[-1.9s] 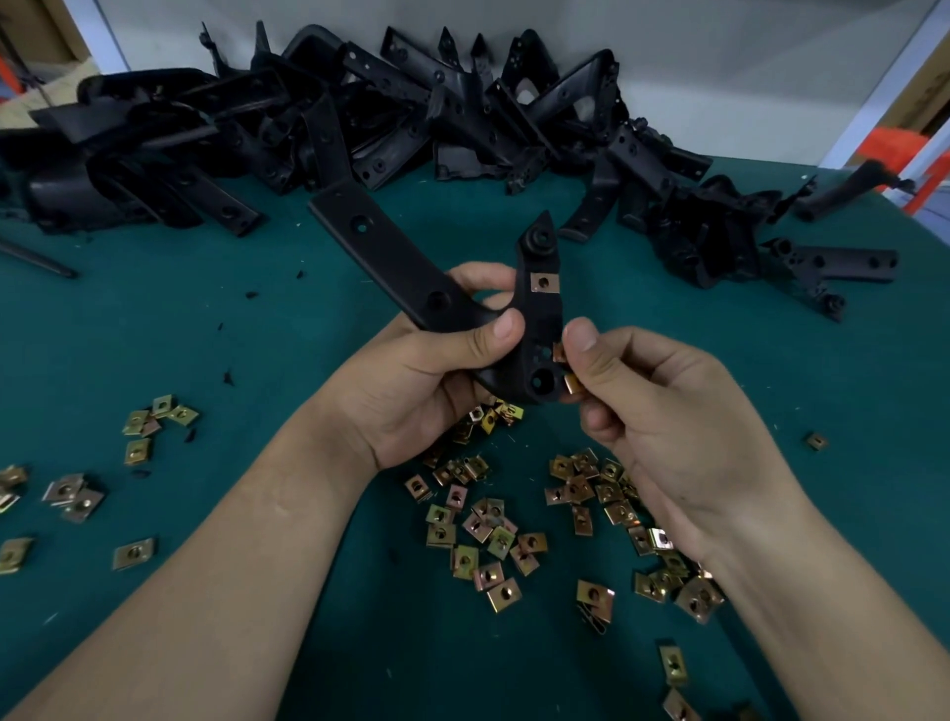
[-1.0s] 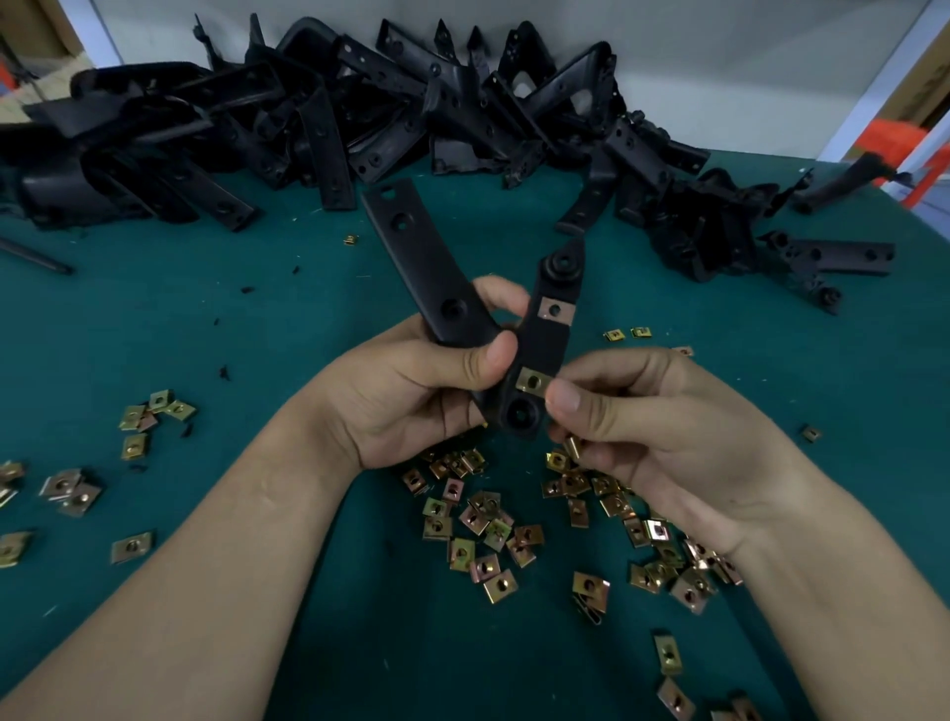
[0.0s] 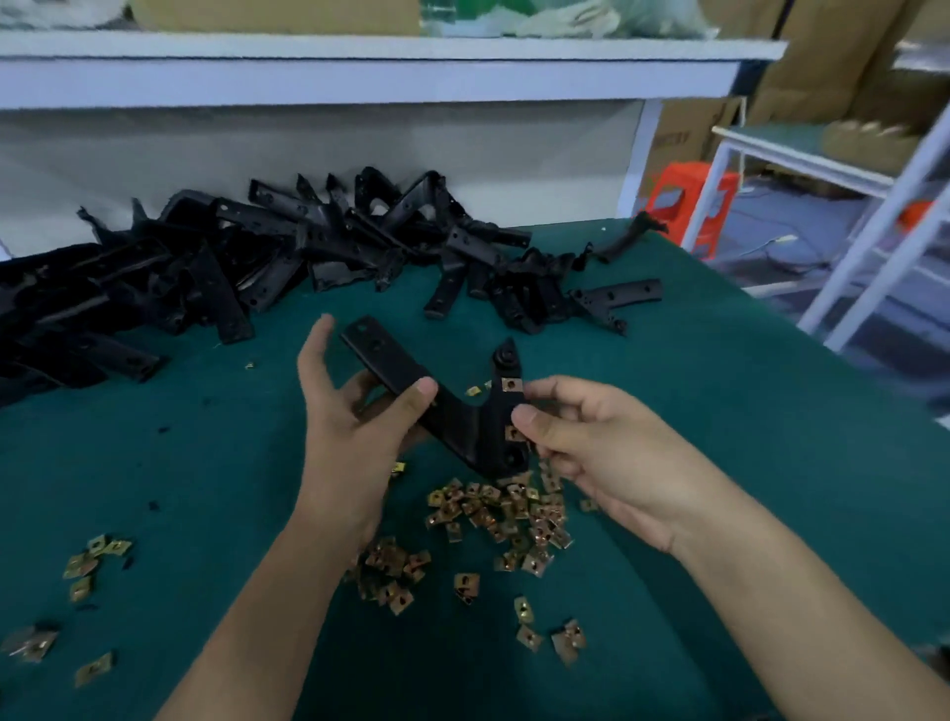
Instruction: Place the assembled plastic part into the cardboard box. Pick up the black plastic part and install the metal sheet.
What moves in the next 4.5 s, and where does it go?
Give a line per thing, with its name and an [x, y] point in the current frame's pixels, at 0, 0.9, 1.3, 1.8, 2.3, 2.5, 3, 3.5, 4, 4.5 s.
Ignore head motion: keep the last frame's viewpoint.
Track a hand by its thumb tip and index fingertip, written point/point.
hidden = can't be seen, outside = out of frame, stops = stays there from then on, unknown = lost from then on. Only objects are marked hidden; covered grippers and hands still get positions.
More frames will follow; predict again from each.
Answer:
black plastic bracket: [453, 421] outside outside hidden hidden hidden hidden hidden hidden hidden
bunch of black plastic brackets: [537, 290] [537, 290] [537, 290] [537, 290] [537, 290] [537, 290] [537, 290] [510, 279] [410, 321] [339, 321]
left hand: [429, 379]/[350, 310] outside outside [731, 505]/[778, 483] [386, 424]/[383, 403] [366, 406]/[369, 393] [367, 321]/[362, 305] [493, 245]/[480, 246] [404, 306]/[398, 310] [271, 286]/[283, 268]
right hand: [510, 417]/[504, 405] outside outside [725, 529]/[711, 499] [417, 383]/[423, 359] [420, 331]/[438, 305] [538, 240]/[555, 232] [526, 255]/[544, 253] [420, 298]/[432, 311] [361, 293]/[359, 301]

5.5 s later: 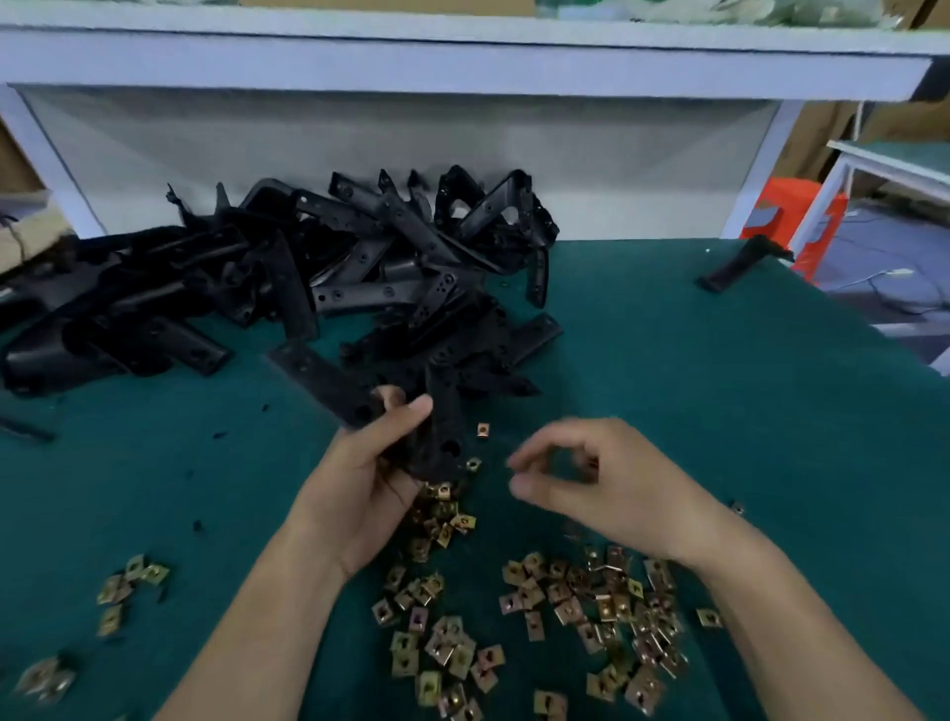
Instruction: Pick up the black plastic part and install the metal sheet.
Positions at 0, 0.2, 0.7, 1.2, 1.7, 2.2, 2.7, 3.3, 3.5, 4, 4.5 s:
black plastic bracket: [378, 412] [386, 423] [390, 428] [389, 432] [390, 432] [390, 433] [404, 446] [410, 454] [419, 461] [386, 436] [380, 435]
brass metal clip: hidden hidden [469, 505] [473, 511] [477, 516] [470, 500] [498, 428] [492, 448] [495, 459] [461, 413] [458, 411]
left hand: [430, 404]/[400, 408] [446, 416]/[412, 417] [448, 425]/[414, 428] [446, 426]/[411, 429] [448, 428]/[415, 430] [450, 428]/[413, 431] [463, 445]/[457, 424] [467, 457]/[464, 433] [480, 469]/[475, 448] [442, 430]/[437, 406] [436, 426]/[432, 400]
right hand: [510, 481]/[506, 467] [469, 556]/[463, 505] [476, 506]/[477, 508] [481, 511]/[461, 513] [484, 508]/[468, 513] [476, 497]/[468, 514] [505, 450]/[494, 429] [499, 461]/[486, 421] [501, 468]/[500, 424] [534, 482]/[510, 424] [504, 476]/[500, 467]

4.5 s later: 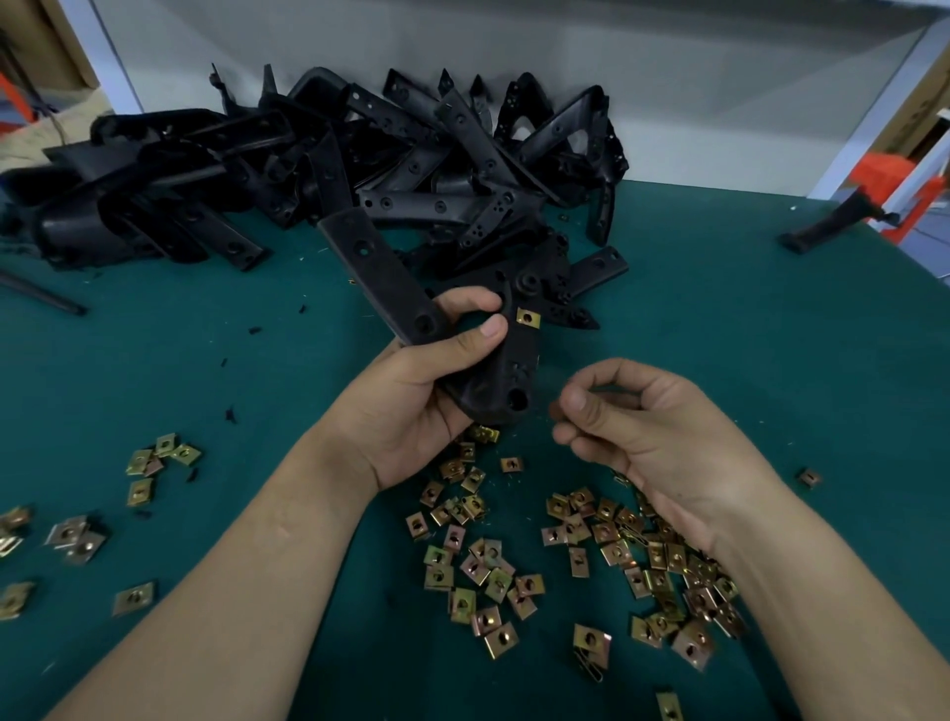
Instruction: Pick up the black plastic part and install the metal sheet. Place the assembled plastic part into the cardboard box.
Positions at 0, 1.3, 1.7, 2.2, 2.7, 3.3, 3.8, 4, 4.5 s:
black plastic bracket: [438, 334] [447, 338] [450, 342] [449, 338] [445, 339] [473, 350] outside hidden outside
brass metal clip: [528, 318] [536, 314] [534, 316] [535, 317] [530, 316] [560, 333] outside hidden hidden
brass metal clip: hidden [547, 373] [545, 376] [529, 377] [528, 374] [559, 394] outside hidden hidden
left hand: [502, 332]/[500, 303] [510, 337]/[501, 321] [508, 340]/[494, 329] [505, 339]/[495, 330] [501, 339]/[498, 317] [534, 353]/[528, 319] outside outside outside
right hand: [571, 399]/[562, 391] [564, 378]/[553, 348] [563, 382]/[558, 354] [549, 381]/[527, 355] [552, 375]/[537, 349] [552, 364]/[550, 334] outside unknown

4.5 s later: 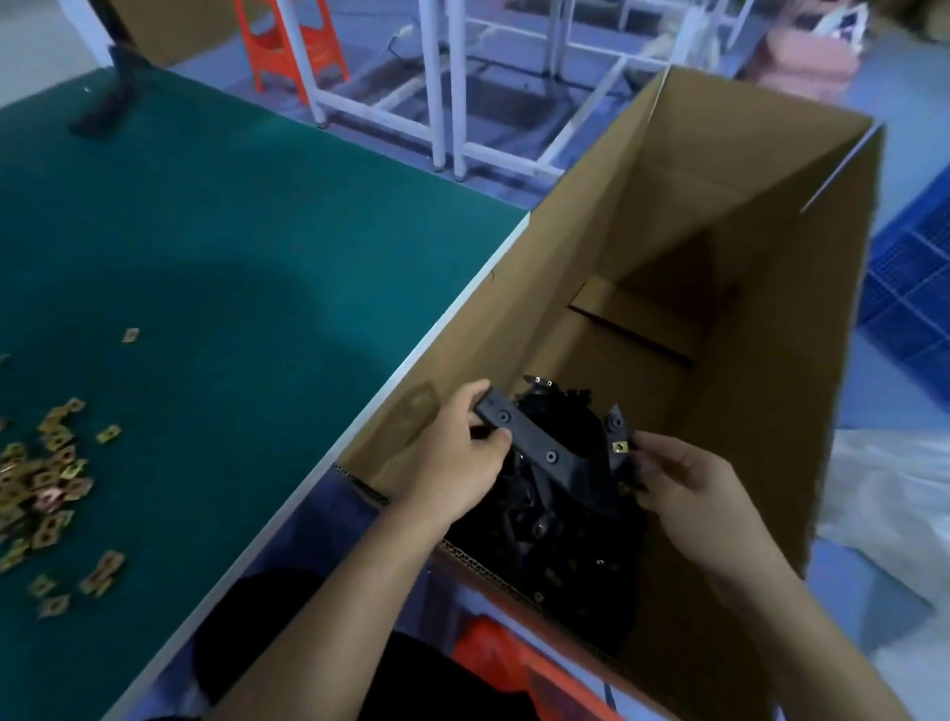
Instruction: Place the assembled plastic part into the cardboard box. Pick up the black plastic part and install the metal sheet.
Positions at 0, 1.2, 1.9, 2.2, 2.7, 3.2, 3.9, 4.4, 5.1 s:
left hand: [503, 423]/[493, 374] outside outside outside outside outside outside outside outside
right hand: [646, 468]/[628, 433] outside outside outside outside outside outside outside outside

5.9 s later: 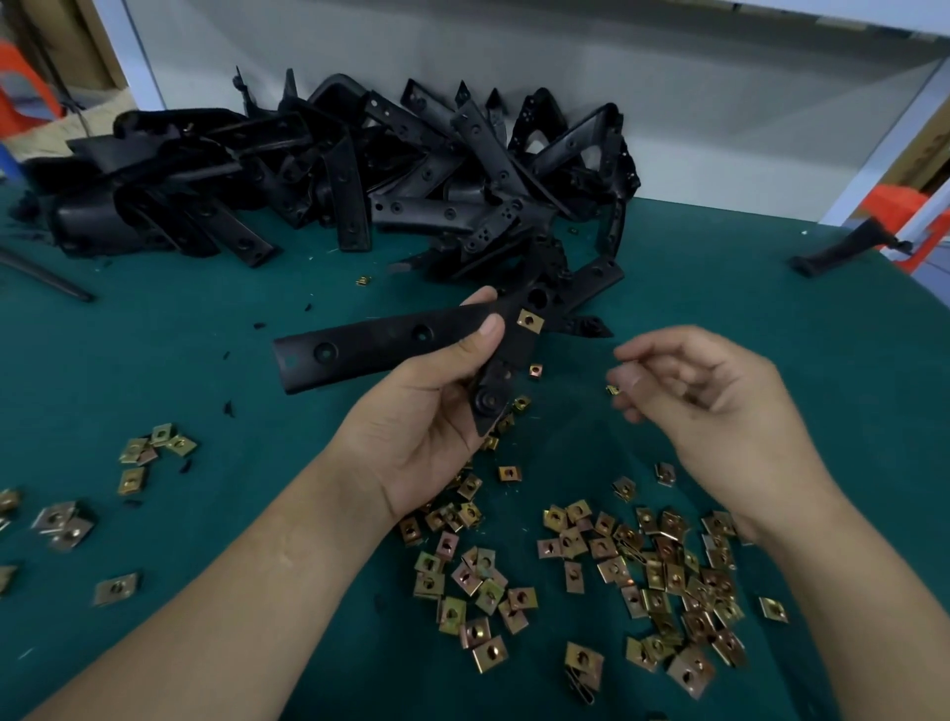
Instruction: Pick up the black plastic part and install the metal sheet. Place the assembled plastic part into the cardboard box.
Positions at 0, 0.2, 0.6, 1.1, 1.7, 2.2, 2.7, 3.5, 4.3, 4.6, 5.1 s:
black plastic bracket: [436, 330] [440, 330] [448, 332] [449, 334] [471, 339] [463, 336] [593, 317] outside outside outside hidden
brass metal clip: [530, 321] [535, 317] [542, 318] [545, 319] [571, 343] [567, 335] [756, 279] hidden hidden hidden hidden
brass metal clip: [613, 391] [594, 389] [550, 383] [538, 380] [537, 392] [540, 389] [721, 346] hidden hidden hidden hidden
left hand: [497, 329]/[505, 296] [496, 329]/[507, 294] [506, 331]/[516, 298] [512, 332]/[523, 297] [534, 351]/[541, 307] [519, 336]/[530, 290] [510, 332]/[516, 290] unknown
right hand: [613, 377]/[611, 361] [588, 399]/[577, 373] [566, 411]/[560, 364] [552, 394]/[540, 357] [540, 406]/[529, 374] [561, 381]/[539, 351] [728, 336]/[748, 283] unknown

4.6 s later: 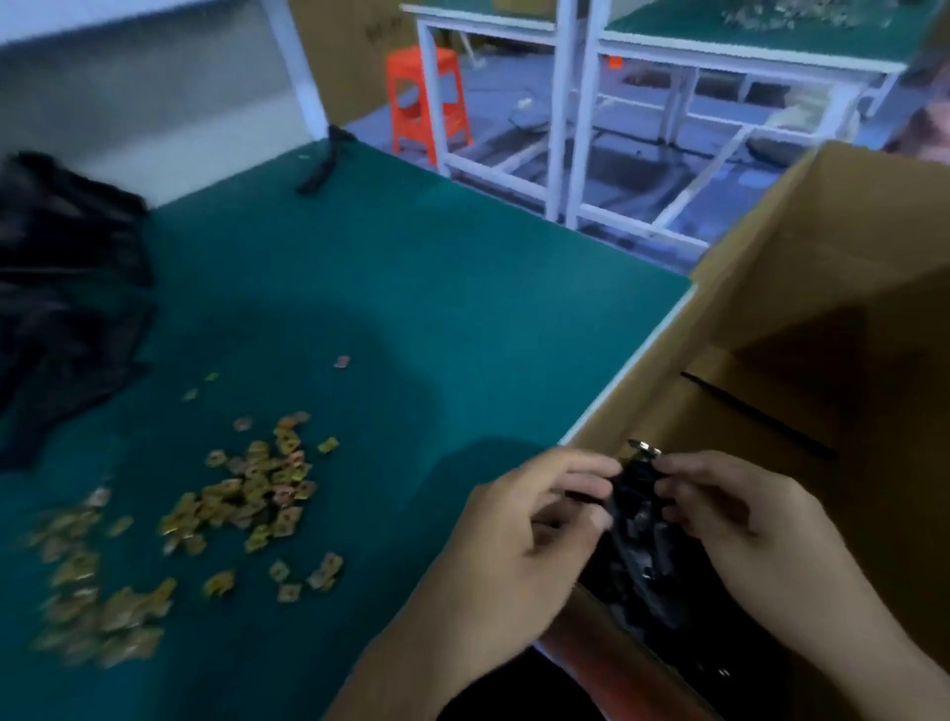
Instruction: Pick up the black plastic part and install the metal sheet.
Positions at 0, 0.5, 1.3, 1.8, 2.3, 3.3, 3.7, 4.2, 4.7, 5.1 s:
brass metal clip: hidden hidden hidden hidden hidden [93, 534] [52, 516] outside [4, 473] outside
left hand: [598, 508]/[627, 471] outside outside/[40, 389] outside outside outside outside outside/[0, 460] outside outside
right hand: [680, 486]/[652, 464] [72, 523]/[31, 488] [22, 399]/outside [191, 542]/[174, 477] [163, 533]/[149, 518] [101, 535]/[95, 522] [88, 503]/[55, 514] [1, 480]/outside [14, 475]/[6, 455] outside

